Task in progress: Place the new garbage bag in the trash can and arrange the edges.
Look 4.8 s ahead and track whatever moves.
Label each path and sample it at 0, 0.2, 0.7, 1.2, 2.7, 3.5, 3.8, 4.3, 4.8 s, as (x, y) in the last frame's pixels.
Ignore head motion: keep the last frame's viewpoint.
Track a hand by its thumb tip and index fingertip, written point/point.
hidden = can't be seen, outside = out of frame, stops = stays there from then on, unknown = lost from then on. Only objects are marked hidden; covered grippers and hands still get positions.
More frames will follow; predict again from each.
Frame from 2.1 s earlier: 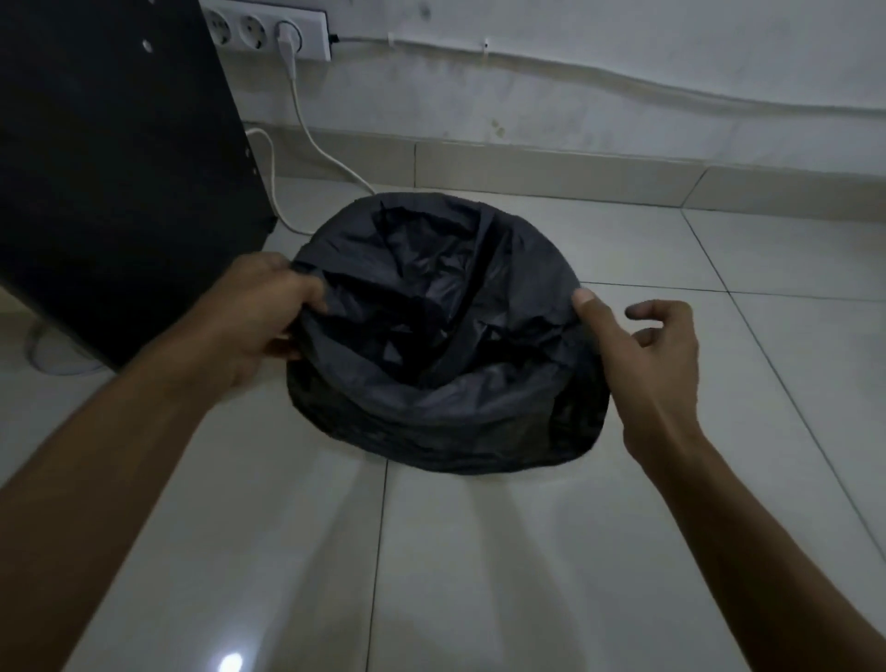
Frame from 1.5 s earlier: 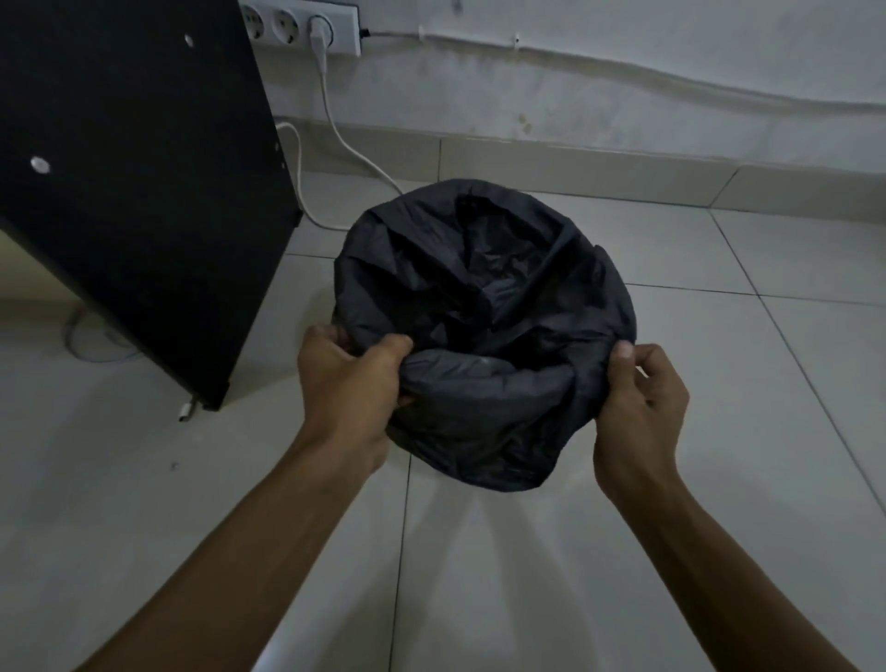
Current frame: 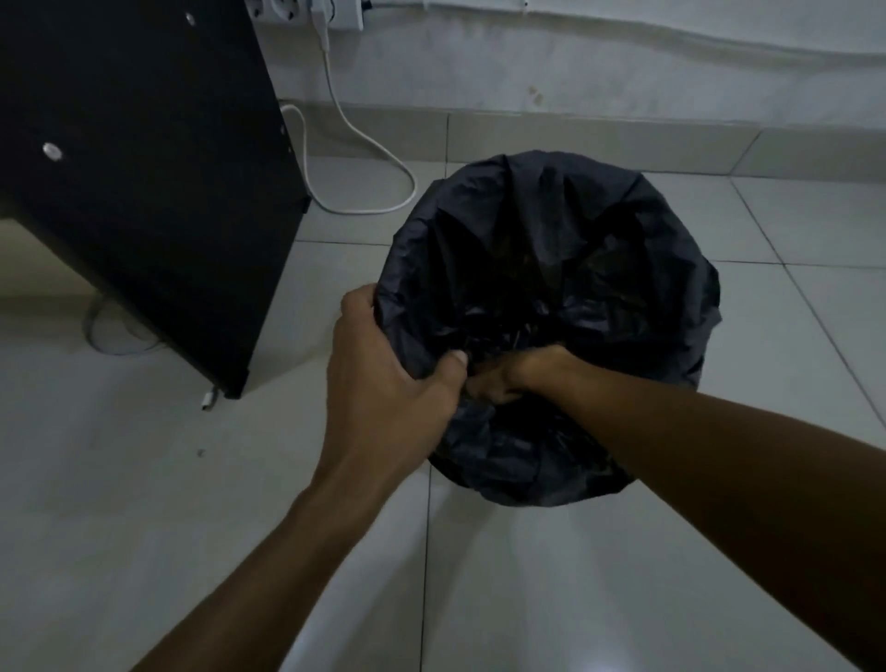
black garbage bag: (544, 312) (546, 302) (560, 310) (559, 307) (498, 295) (500, 296) (495, 296) (492, 291) (492, 290)
left hand: (455, 349)/(407, 295) (419, 371)/(393, 281) (417, 307)/(390, 237) (427, 339)/(406, 269) (395, 365)/(386, 339) (442, 368)/(459, 361) (458, 379)/(469, 370) (461, 373)/(473, 350) (458, 373)/(479, 353)
right hand: (473, 389)/(474, 373) (466, 384)/(463, 343) (476, 365)/(467, 324) (483, 360)/(474, 328) (610, 367)/(594, 341) (540, 391)/(566, 376) (558, 397)/(561, 400) (538, 425)/(523, 383) (491, 443)/(491, 432)

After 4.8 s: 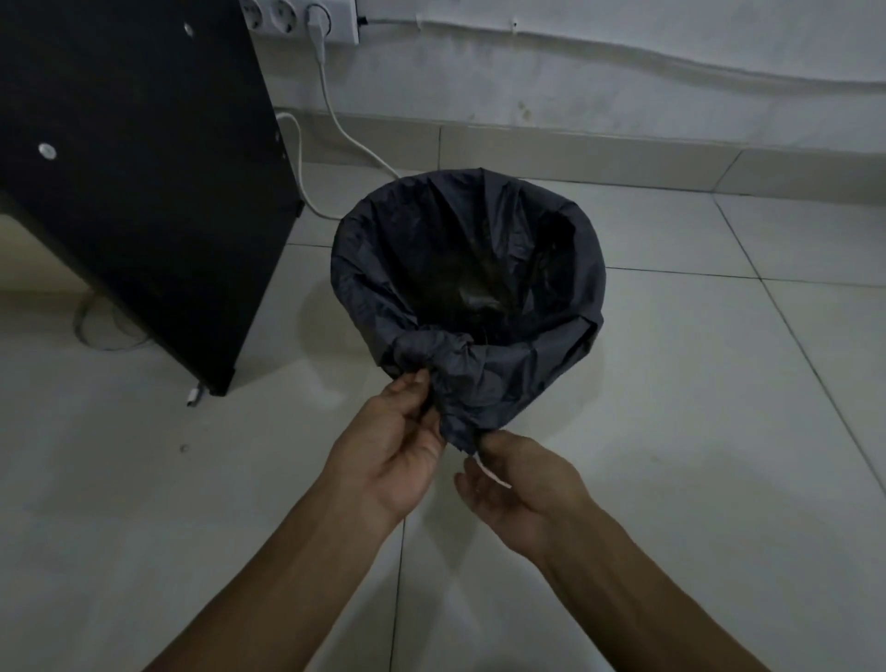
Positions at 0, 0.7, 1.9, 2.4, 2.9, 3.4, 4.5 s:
black garbage bag: (468, 294) (469, 292) (472, 279) (484, 280) (472, 274) (478, 266) (475, 255)
green mesh trash can: hidden hidden hidden hidden (445, 400) (444, 384) (461, 379)
left hand: (432, 373)/(453, 353) (437, 375)/(434, 373) (423, 370)/(428, 363) (399, 309)/(413, 323) (379, 321)/(402, 320) (381, 310)/(393, 327) (441, 314)/(433, 299)
right hand: (464, 442)/(464, 431) (475, 390)/(461, 369) (455, 409)/(457, 374) (454, 412)/(453, 367) (521, 374)/(494, 339) (518, 346)/(490, 333) (505, 322)/(502, 312)

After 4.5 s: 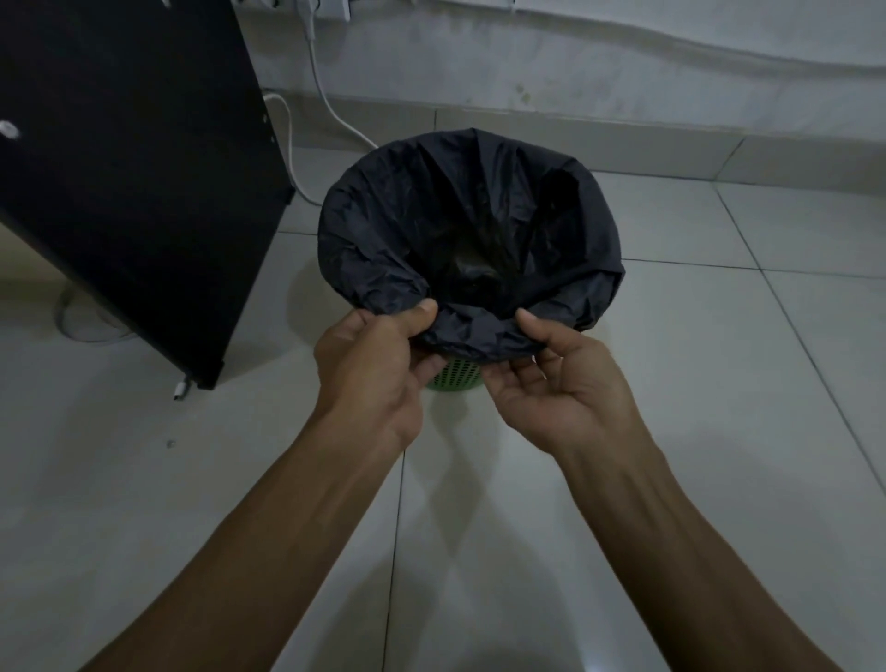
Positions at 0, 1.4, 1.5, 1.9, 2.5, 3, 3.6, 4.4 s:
black garbage bag: (471, 244) (466, 245) (456, 246) (457, 246) (440, 262) (459, 258) (451, 263) (432, 266)
green mesh trash can: (455, 374) (446, 376) (470, 382) (450, 380) (423, 387) (443, 388) (421, 388) (404, 388)
left hand: (434, 306)/(426, 290) (431, 317)/(423, 352) (456, 325)/(450, 346) (436, 325)/(424, 324) (374, 303)/(369, 288) (375, 300)/(376, 293) (334, 268)/(328, 262) (361, 301)/(368, 298)
right hand: (501, 315)/(498, 304) (486, 318)/(493, 316) (477, 326)/(482, 320) (459, 333)/(466, 328) (535, 333)/(537, 349) (567, 326)/(547, 300) (571, 352)/(580, 314) (547, 319)/(548, 304)

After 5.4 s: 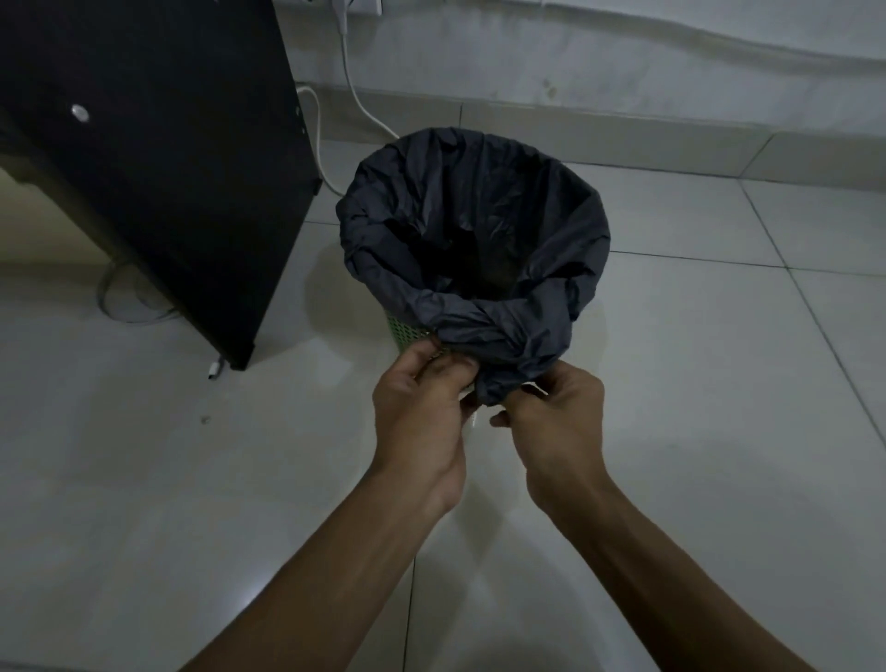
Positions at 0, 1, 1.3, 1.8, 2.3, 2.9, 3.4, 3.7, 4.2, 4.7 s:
black garbage bag: (473, 254) (482, 249) (484, 249) (486, 246) (494, 236) (505, 234) (506, 236) (490, 231) stops
green mesh trash can: (410, 335) (418, 342) (417, 340) (412, 335) (482, 376) (484, 376) (472, 368) (457, 372) (473, 379) (462, 366)
left hand: (476, 362)/(479, 329) (465, 371)/(477, 365) (475, 349)/(493, 342) (476, 347)/(483, 320) (459, 345)/(462, 332) (431, 298)/(450, 306) (464, 293)/(454, 299) (462, 292)/(458, 293) (477, 302)/(472, 301) (452, 294)/(450, 301)
right hand: (500, 392)/(486, 360) (496, 367)/(496, 341) (497, 368)/(498, 338) (520, 305)/(506, 339) (505, 317)/(509, 310) (507, 315)/(500, 305) (500, 315)/(496, 308) (503, 323)/(478, 341) (496, 314)/(500, 310) (473, 338)/(475, 338)

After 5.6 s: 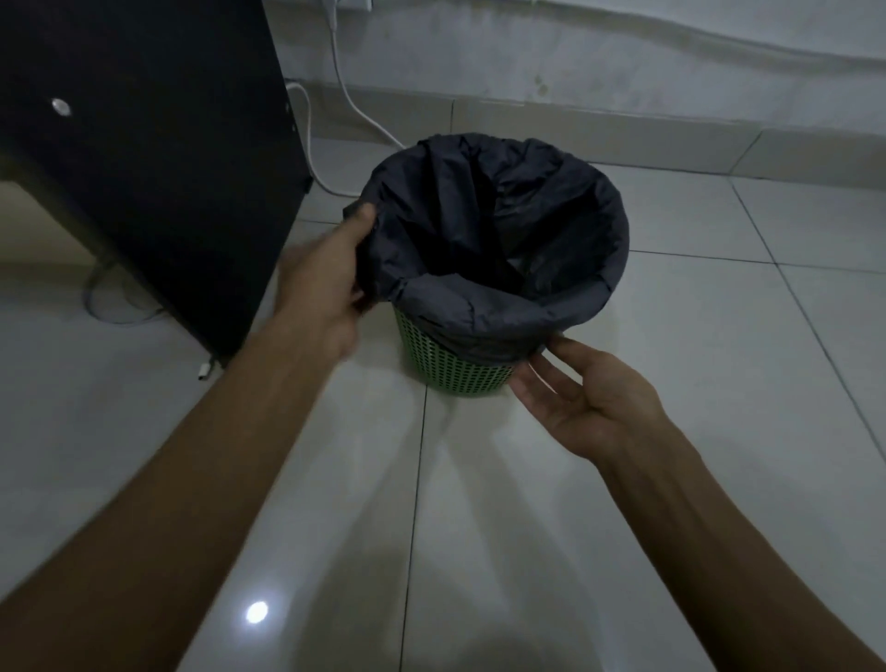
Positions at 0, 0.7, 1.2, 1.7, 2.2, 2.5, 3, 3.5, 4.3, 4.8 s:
black garbage bag: (490, 245) (490, 232) (493, 234) (495, 231) (494, 227) (496, 227) (497, 228) (494, 227) (500, 239) (500, 246)
green mesh trash can: (457, 366) (484, 361) (486, 364) (485, 361) (483, 354) (480, 352) (486, 356) (486, 353) (450, 365) (465, 371)
left hand: (375, 210)/(381, 224) (456, 286)/(445, 295) (466, 298)/(459, 289) (443, 294)/(454, 289) (439, 306)/(448, 308) (443, 261)/(445, 278) (441, 275)/(445, 271) (432, 276)/(443, 277) (425, 280)/(418, 273) (374, 225)/(381, 216)
right hand: (537, 343)/(527, 339) (567, 326)/(552, 311) (558, 318)/(551, 315) (564, 289)/(550, 294) (578, 300)/(547, 287) (570, 306)/(542, 287) (562, 314)/(549, 312) (565, 283)/(558, 288) (499, 328)/(491, 320) (605, 297)/(576, 315)

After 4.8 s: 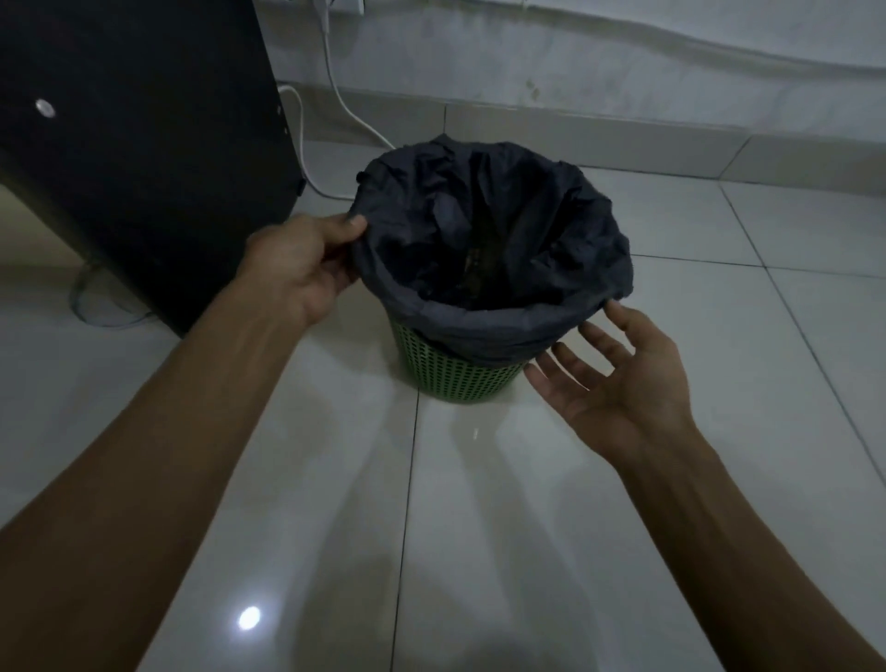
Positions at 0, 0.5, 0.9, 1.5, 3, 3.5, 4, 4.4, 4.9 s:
black garbage bag: (490, 249) (486, 243) (486, 237) (486, 241) (496, 234) stops
green mesh trash can: (455, 374) (457, 371) (479, 367) (463, 368) (483, 367) (486, 372) (477, 363) (477, 362) (483, 379)
left hand: (365, 228)/(372, 219) (348, 235)/(365, 265) (429, 276)/(435, 288) (430, 277)/(437, 284) (448, 309)/(459, 306) (472, 292)/(461, 297) (472, 304)/(463, 301) (470, 300)/(462, 306) (477, 306)/(467, 322)
right hand: (594, 300)/(567, 318) (569, 319)/(558, 318) (568, 321)/(568, 311) (524, 341)/(526, 324) (545, 318)/(532, 290) (536, 328)/(518, 299) (545, 321)/(511, 329) (494, 308)/(505, 311) (474, 323)/(474, 323)

